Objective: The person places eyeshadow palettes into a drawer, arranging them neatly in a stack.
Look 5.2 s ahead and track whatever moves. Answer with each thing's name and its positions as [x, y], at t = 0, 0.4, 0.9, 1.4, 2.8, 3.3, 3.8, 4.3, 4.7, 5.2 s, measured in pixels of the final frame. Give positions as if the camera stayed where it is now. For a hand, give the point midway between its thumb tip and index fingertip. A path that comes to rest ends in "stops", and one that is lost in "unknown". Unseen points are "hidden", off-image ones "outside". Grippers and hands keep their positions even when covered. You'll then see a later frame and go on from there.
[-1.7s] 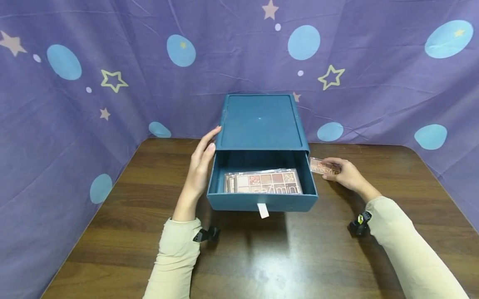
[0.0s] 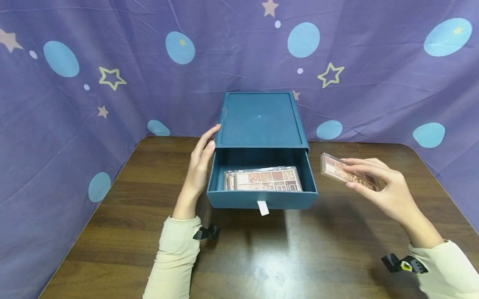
clear-cased eyeshadow palette: [350, 174] [347, 173] [321, 170] [284, 171] [269, 179] [269, 179] [269, 179] [269, 179] [269, 179] [268, 168]
right hand: [341, 176] [337, 175] [309, 172] [271, 176] [272, 201] [267, 222] [260, 219] [256, 214] [255, 211] [254, 199]

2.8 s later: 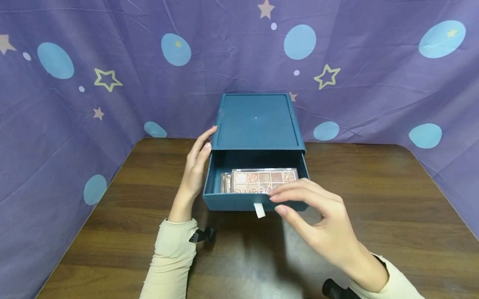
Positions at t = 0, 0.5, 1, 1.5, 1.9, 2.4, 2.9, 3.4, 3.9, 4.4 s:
clear-cased eyeshadow palette: [265, 181] [265, 181] [265, 181] [265, 181] [265, 181] [265, 170] [264, 162] [263, 156] hidden hidden
teal plastic drawer with white pull tab: [258, 184] [258, 184] [258, 184] [258, 184] [258, 184] [258, 177] [257, 171] [258, 166] [257, 163] [257, 162]
right hand: [268, 204] [264, 225] [257, 221] [253, 216] [252, 213] [251, 201] [251, 190] [250, 179] [250, 172] [250, 170]

